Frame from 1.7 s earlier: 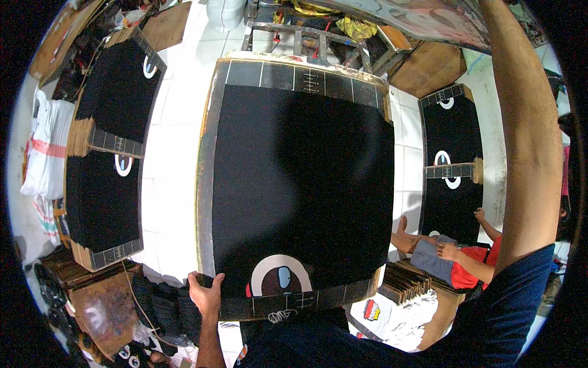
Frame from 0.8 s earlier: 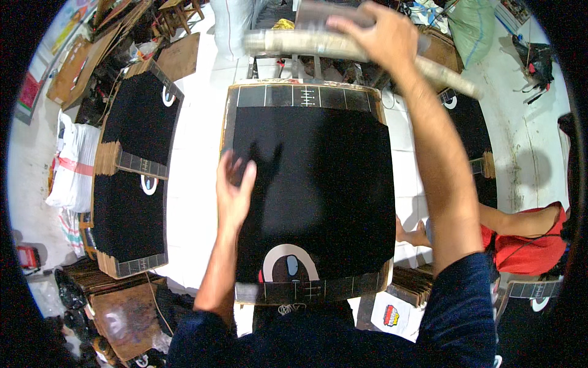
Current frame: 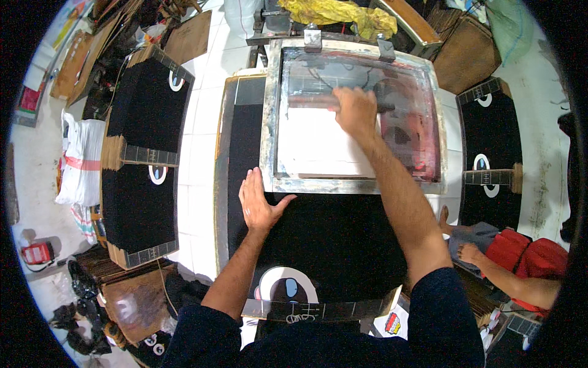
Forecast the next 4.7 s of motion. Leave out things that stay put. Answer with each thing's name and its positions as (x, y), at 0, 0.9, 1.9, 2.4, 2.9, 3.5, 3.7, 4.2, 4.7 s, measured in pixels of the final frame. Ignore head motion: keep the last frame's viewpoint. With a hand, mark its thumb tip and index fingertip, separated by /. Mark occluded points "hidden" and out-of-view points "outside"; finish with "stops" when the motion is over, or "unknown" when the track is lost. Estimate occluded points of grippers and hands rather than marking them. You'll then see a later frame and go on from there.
squeegee: (342, 104) (339, 151) (340, 93) (343, 107) (342, 166) (343, 163) (342, 165) (343, 151) (342, 89)
right hand: (330, 108)/(334, 99) (334, 151)/(331, 146) (334, 96)/(336, 87) (342, 111)/(340, 99) (341, 163)/(339, 156) (344, 168)/(340, 155) (344, 170)/(340, 157) (344, 158)/(345, 144) (336, 97)/(339, 78)

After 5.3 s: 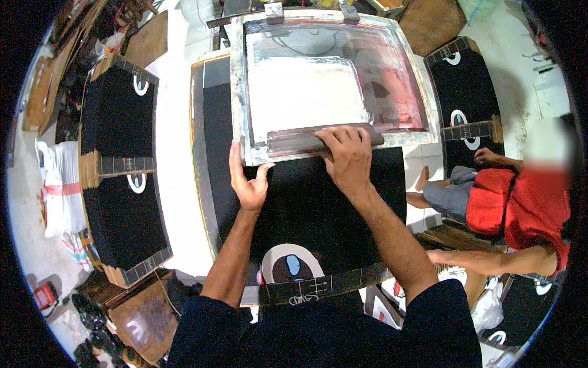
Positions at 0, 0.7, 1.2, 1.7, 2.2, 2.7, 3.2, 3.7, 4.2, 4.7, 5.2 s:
hinged screen printing frame: (331, 81) outside outside outside outside outside outside outside outside outside (351, 36)
squeegee: (324, 139) (352, 13) hidden hidden outside outside hidden hidden hidden hidden (337, 18)
board with black printed shirt: hidden hidden hidden (225, 193) (163, 198) (253, 160) (261, 152) (318, 174) (304, 178) (305, 172) (297, 174)
left hand: (269, 161)/(234, 142) (216, 225)/(216, 228) (252, 274)/(250, 269) (222, 276)/(220, 275) (161, 299)/(156, 296) (362, 271)/(352, 263) (172, 256)/(179, 262) (223, 273)/(231, 283) (242, 288)/(223, 291) (240, 276)/(218, 277) (197, 158)/(210, 134)
right hand: (321, 148)/(320, 132) outside outside unknown

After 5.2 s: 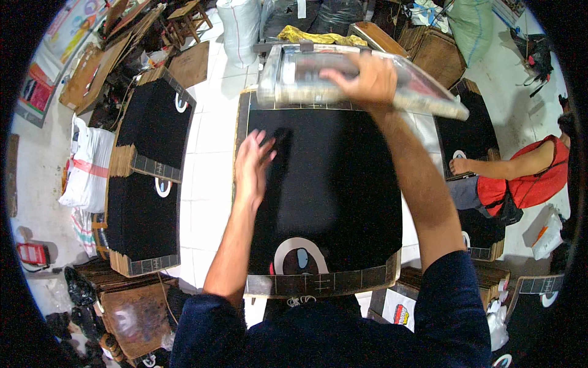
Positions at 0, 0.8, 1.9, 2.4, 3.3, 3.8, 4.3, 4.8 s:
hinged screen printing frame: (354, 81) (340, 115) (338, 117) (340, 120) (337, 117) (339, 115) (345, 114) (358, 38)
squeegee: (345, 70) (330, 145) (330, 103) (334, 147) (335, 145) (330, 109) (336, 146) (351, 15)
left hand: (249, 147)/(256, 138) (299, 178)/(268, 155) (296, 180)/(269, 156) (299, 177)/(266, 152) (296, 178)/(267, 157) (295, 176)/(268, 156) (294, 161)/(268, 138) (226, 164)/(217, 157)
right hand: (324, 80)/(347, 63) (323, 152)/(325, 141) (330, 101)/(327, 97) (337, 152)/(332, 143) (334, 147)/(332, 136) (328, 114)/(327, 103) (327, 153)/(336, 140) (328, 16)/(359, 13)

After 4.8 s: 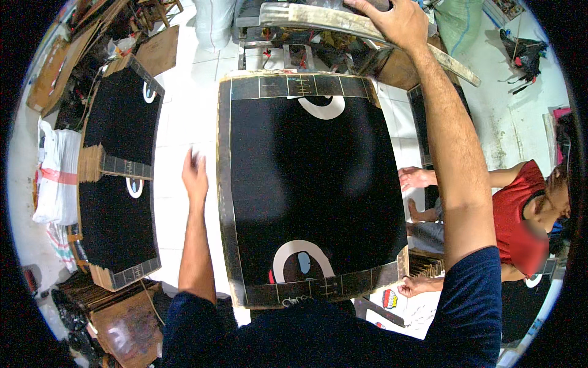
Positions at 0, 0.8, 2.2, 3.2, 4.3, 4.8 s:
squeegee: (372, 4) outside outside hidden hidden hidden
board with black printed shirt: hidden (245, 225) (271, 175) (321, 185) (305, 191) (304, 188)
left hand: (206, 162)/(195, 155) (249, 288)/(246, 287) (384, 256)/(387, 246) (225, 261)/(234, 274) (239, 274)/(223, 275) (238, 274)/(216, 270)
right hand: (349, 1)/(378, 2) outside outside outside outside outside

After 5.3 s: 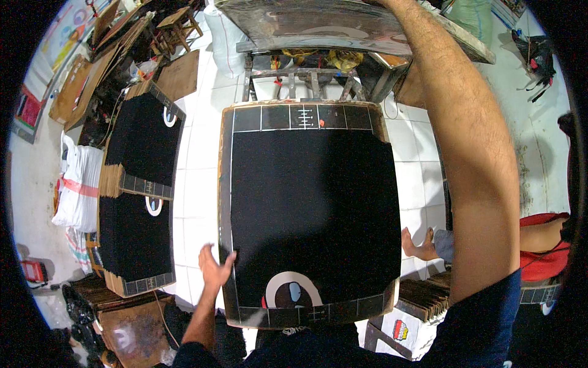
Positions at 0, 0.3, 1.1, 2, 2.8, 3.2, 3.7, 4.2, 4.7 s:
hinged screen printing frame: (345, 28) (337, 17) hidden (336, 134) (331, 138) (334, 140) (334, 143) (335, 143) (332, 138)
squeegee: hidden hidden hidden (332, 171) (310, 136) (324, 164) (320, 127) (333, 159) (325, 156)
left hand: (235, 255)/(212, 245) (303, 145)/(283, 121) (322, 125)/(313, 107) (266, 198)/(255, 196) (285, 209)/(255, 186) (282, 207)/(253, 185) (279, 211)/(248, 186) (279, 207)/(251, 183) (286, 207)/(253, 184)

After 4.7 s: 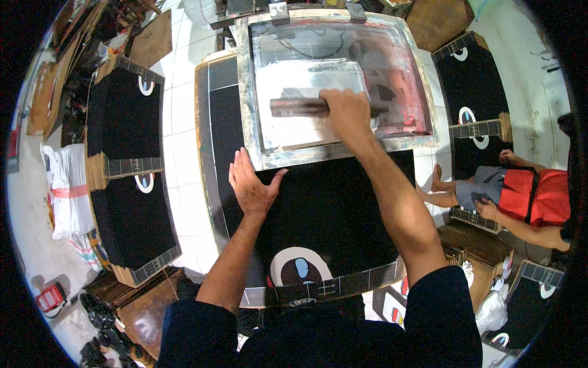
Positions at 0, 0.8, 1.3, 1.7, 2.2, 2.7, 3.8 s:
hinged screen printing frame: (333, 85) (332, 84) (334, 90) (332, 89) (337, 90) (333, 85) (345, 67)
squeegee: (326, 108) (325, 107) (320, 82) (329, 129) (328, 129) (331, 119) (340, 95)
left hand: (283, 171)/(241, 150) (282, 175)/(243, 152) (280, 174)/(241, 151) (282, 170)/(239, 148) (281, 168)/(239, 147) (283, 171)/(244, 151) (271, 134)/(202, 108)
right hand: (327, 112)/(322, 102) (327, 98)/(321, 94) (318, 82)/(316, 74) (331, 129)/(327, 122) (336, 129)/(328, 120) (335, 120)/(329, 106) (327, 102)/(361, 75)

